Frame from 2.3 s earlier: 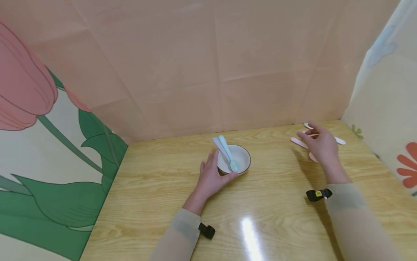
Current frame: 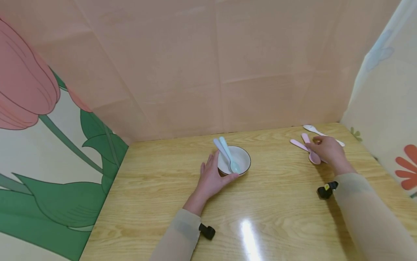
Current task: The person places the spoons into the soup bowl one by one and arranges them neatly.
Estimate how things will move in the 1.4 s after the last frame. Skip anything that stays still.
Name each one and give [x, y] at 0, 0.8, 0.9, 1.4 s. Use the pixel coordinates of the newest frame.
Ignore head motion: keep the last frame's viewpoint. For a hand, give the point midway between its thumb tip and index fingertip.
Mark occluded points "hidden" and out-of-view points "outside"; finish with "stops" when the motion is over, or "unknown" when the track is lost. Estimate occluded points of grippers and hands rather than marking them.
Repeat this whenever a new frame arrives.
right hand: [318, 141] [316, 140] [316, 139] [312, 134]

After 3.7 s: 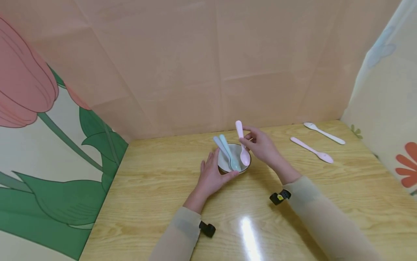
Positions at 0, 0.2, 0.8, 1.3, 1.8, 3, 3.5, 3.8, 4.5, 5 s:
pink plastic spoon: [242, 143] [239, 145] [234, 149] stops
right hand: [248, 134] [245, 136] [240, 139] [239, 140] [237, 140] [238, 145] [238, 146] [239, 146] [246, 141] [258, 137]

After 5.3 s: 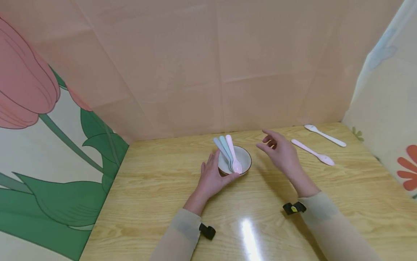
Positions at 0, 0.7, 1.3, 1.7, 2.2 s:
right hand: [267, 137] [292, 131] [311, 130] [319, 135] [315, 143]

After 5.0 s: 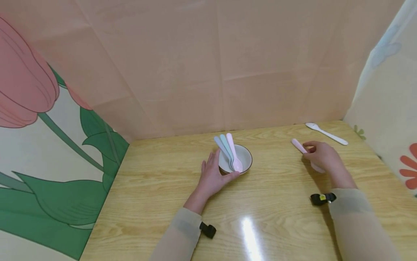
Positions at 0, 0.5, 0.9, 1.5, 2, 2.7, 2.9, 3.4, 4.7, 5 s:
pink plastic spoon: [308, 155] [300, 150] [290, 147] [284, 142] [277, 142] [250, 142] [244, 143] [238, 149] [235, 152] [235, 152]
right hand: [311, 150] [304, 141] [297, 137] [291, 134] [283, 130] [258, 126] [251, 129] [244, 135] [244, 140] [244, 140]

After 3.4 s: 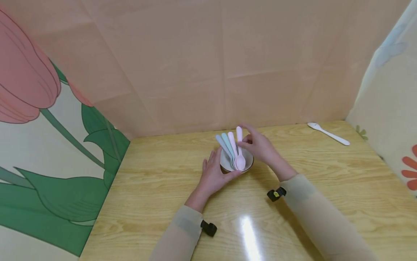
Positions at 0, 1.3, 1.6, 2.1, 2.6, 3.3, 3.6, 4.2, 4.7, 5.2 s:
right hand: [246, 134] [246, 139] [246, 139] [252, 137] [273, 132] [303, 127] [315, 126] [334, 129] [340, 133] [344, 136]

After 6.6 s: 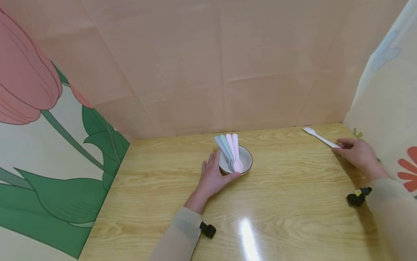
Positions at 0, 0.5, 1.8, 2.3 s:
white plastic spoon: [323, 138] [323, 138] [311, 135] [301, 140]
right hand: [343, 145] [344, 144] [335, 131] [321, 127]

